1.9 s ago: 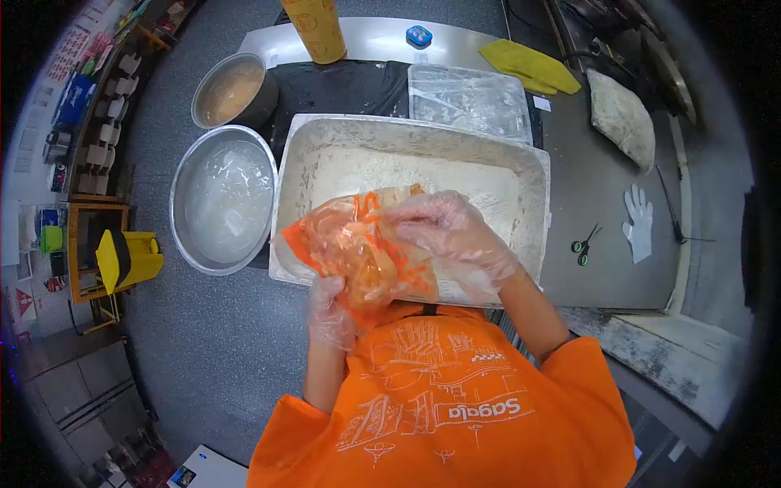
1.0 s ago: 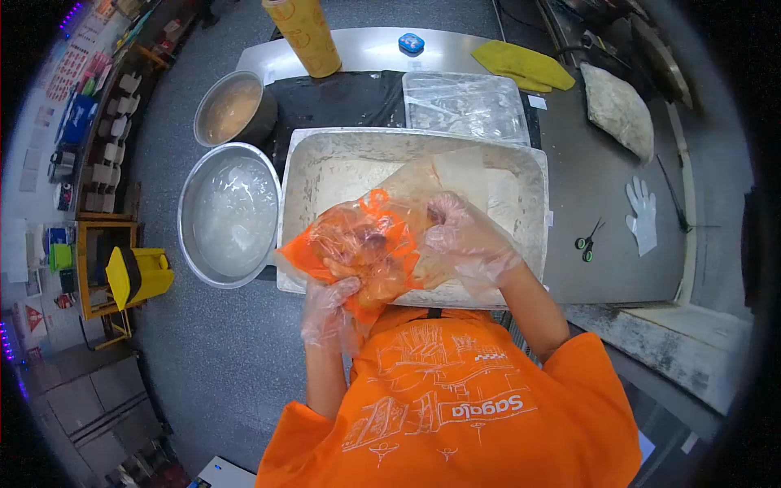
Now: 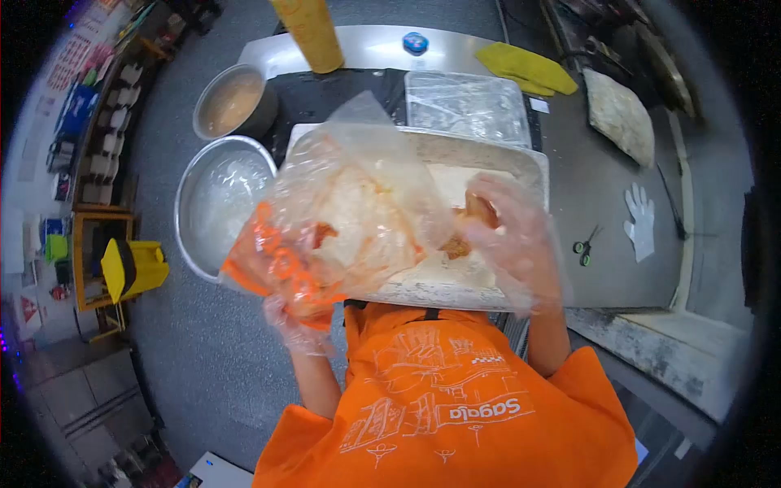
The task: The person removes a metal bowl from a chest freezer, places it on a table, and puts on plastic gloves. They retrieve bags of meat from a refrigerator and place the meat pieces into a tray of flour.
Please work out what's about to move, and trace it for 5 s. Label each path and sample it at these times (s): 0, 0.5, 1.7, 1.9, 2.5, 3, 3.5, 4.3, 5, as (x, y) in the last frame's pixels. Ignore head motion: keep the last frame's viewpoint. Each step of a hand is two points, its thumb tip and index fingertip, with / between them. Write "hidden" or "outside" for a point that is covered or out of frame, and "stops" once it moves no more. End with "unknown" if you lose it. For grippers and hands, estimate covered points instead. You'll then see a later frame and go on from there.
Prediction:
clear plastic bag with orange print: (327, 226) (363, 243) (354, 242) (366, 246) (382, 243) (336, 231) (335, 209) (375, 241) (351, 239)
small handful of raw chicken: (473, 220) hidden (449, 200) (449, 200) hidden hidden hidden hidden hidden
large handful of raw chicken: hidden hidden hidden hidden hidden (419, 223) (477, 183) hidden hidden
left hand: (274, 297)/(284, 259) (308, 278)/(323, 244) (348, 253)/(331, 221) (370, 276)/(349, 226) (378, 278)/(367, 239) (321, 266)/(312, 232) (297, 281)/(262, 226) (347, 286)/(337, 244) (320, 282)/(323, 233)
right hand: (476, 220)/(479, 190) (408, 233)/(397, 229) (403, 255)/(393, 228) (391, 259)/(377, 228) (386, 245)/(371, 223) (450, 223)/(425, 204) (518, 194)/(467, 165) (449, 258)/(440, 243) (414, 248)/(393, 213)

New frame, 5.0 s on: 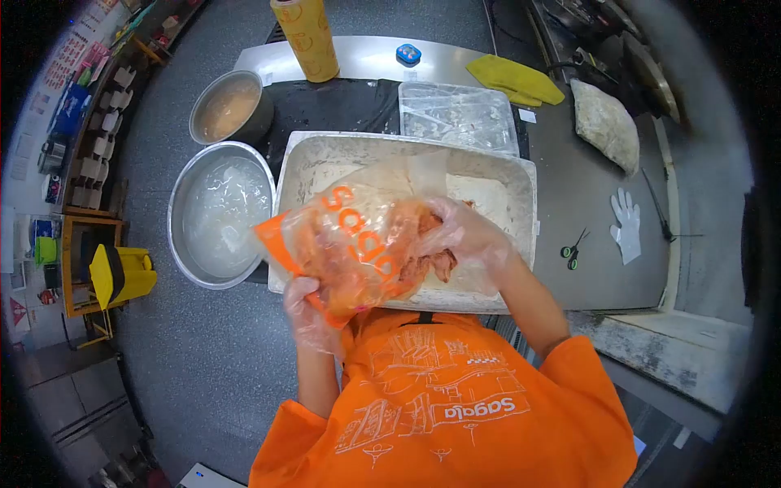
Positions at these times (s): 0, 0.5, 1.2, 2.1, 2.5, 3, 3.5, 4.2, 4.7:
clear plastic bag with orange print: (351, 242) (310, 222) (399, 229) (357, 229) (366, 230) (382, 210) (258, 215) (481, 398) (505, 471)
handful of raw chicken: (412, 234) (438, 205) hidden hidden hidden hidden hidden hidden hidden
handful of raw chicken: hidden hidden hidden hidden hidden (444, 236) (496, 253) (518, 446) outside
left hand: (321, 283)/(323, 236) (266, 285)/(266, 247) (362, 239)/(357, 216) (359, 278)/(343, 224) (360, 264)/(355, 241) (335, 262)/(320, 231) (227, 303)/(228, 262) (432, 403)/(452, 378) (465, 454)/(471, 440)
right hand: (414, 249)/(392, 216) (453, 197)/(441, 185) (436, 253)/(424, 192) (431, 228)/(416, 215) (413, 249)/(397, 219) (432, 250)/(421, 211) (513, 210)/(481, 208) (512, 450)/(516, 435) outside

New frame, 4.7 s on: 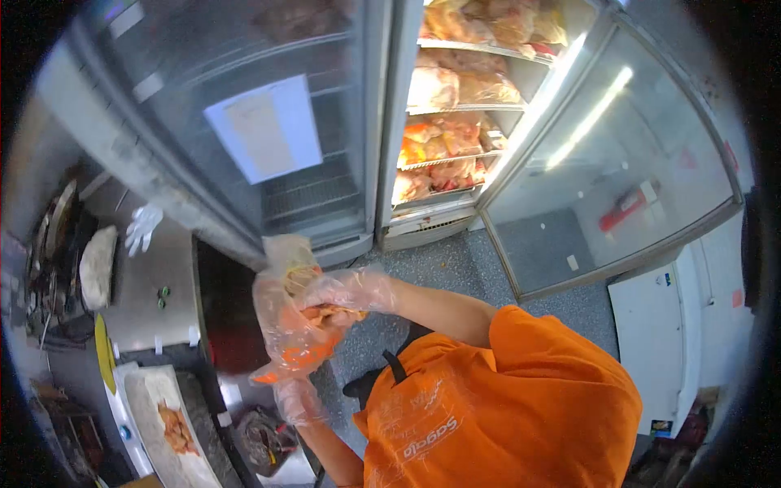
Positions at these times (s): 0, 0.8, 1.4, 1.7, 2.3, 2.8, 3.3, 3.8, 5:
clear plastic bag with orange print: (293, 317) (464, 175) (463, 180) (463, 160) (466, 145) (498, 161) (467, 175) (458, 202) (395, 318)
handful of raw chicken: (327, 316) (495, 151) hidden hidden hidden hidden hidden hidden hidden
left hand: (306, 366)/(293, 362) (457, 167)/(455, 168) (462, 141)/(447, 144) (486, 129)/(457, 122) (482, 132)/(478, 114) (506, 141)/(496, 143) (484, 148)/(480, 148) (486, 145)/(481, 149) (378, 384)/(375, 365)
right hand: (315, 315)/(297, 304) (500, 155)/(493, 152) (480, 133)/(476, 126) (475, 161)/(472, 158) (482, 153)/(478, 149) (536, 141)/(529, 137) (474, 167)/(473, 170) (473, 180)/(457, 193) (424, 272)/(411, 284)

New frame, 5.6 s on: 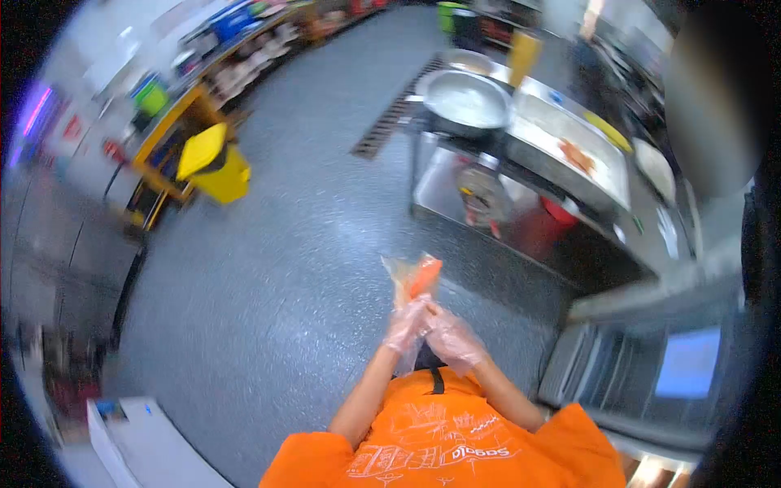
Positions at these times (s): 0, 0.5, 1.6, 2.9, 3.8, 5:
clear plastic bag with orange print: (414, 281) (368, 171) (299, 130) (188, 137) hidden hidden
left hand: (427, 294)/(415, 277) (367, 184)/(371, 180) (211, 203)/(216, 208) (228, 172)/(230, 176) (317, 233)/(326, 237) (573, 416)/(573, 410)
right hand: (422, 322)/(421, 307) (351, 169)/(358, 148) (300, 126)/(304, 126) (205, 127)/(207, 128) (215, 264)/(213, 259) outside

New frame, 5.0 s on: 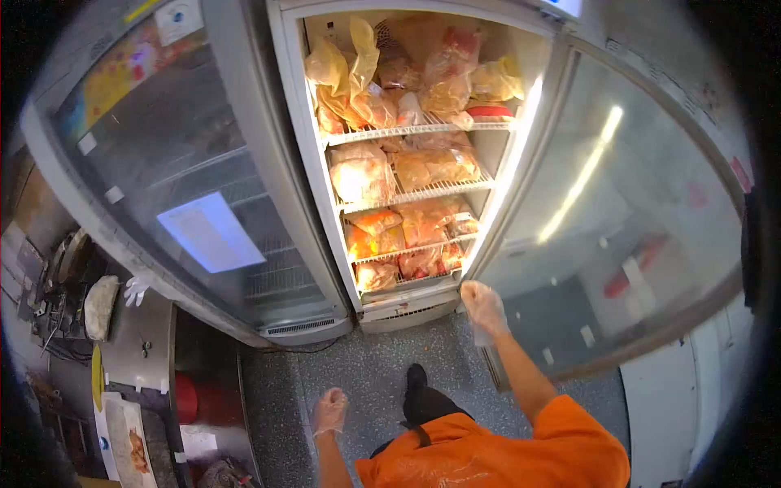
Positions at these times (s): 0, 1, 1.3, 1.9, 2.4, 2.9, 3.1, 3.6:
long labelled bag of raw meat: (421, 144) (413, 155) (430, 182) (435, 210) (389, 230) (382, 246) (385, 241) (390, 226)
left hand: (346, 397)/(341, 392) (411, 269)/(406, 266) (428, 192)/(426, 193) (437, 226)/(430, 222) (373, 231)/(369, 231) (343, 265)/(346, 254) (355, 259)/(353, 252) (404, 278)/(393, 279)
right hand: (468, 290)/(470, 292) (434, 165)/(434, 155) (458, 222)/(454, 204) (484, 242)/(482, 236) (439, 243)/(433, 239) (420, 240)/(415, 244) (420, 235)/(415, 234) (396, 226)/(386, 215)

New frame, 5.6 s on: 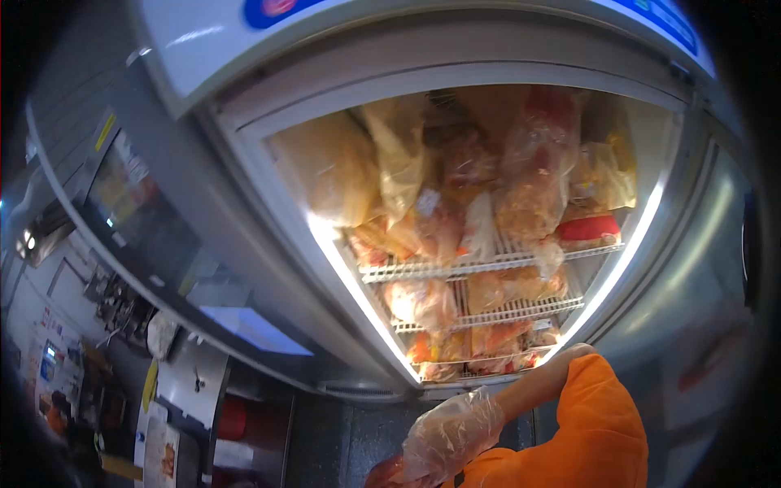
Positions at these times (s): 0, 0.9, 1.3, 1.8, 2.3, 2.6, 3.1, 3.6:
long labelled bag of raw meat: (388, 473) outside outside outside outside outside outside outside
handful of pink raw chicken: hidden hidden hidden (116, 461) (123, 470) (127, 475) stops
right hand: (431, 468)/(425, 467) outside outside (111, 454)/(109, 453) (117, 462)/(116, 464) (136, 476)/(137, 480) (135, 475)/(135, 477) (120, 471)/(121, 475)

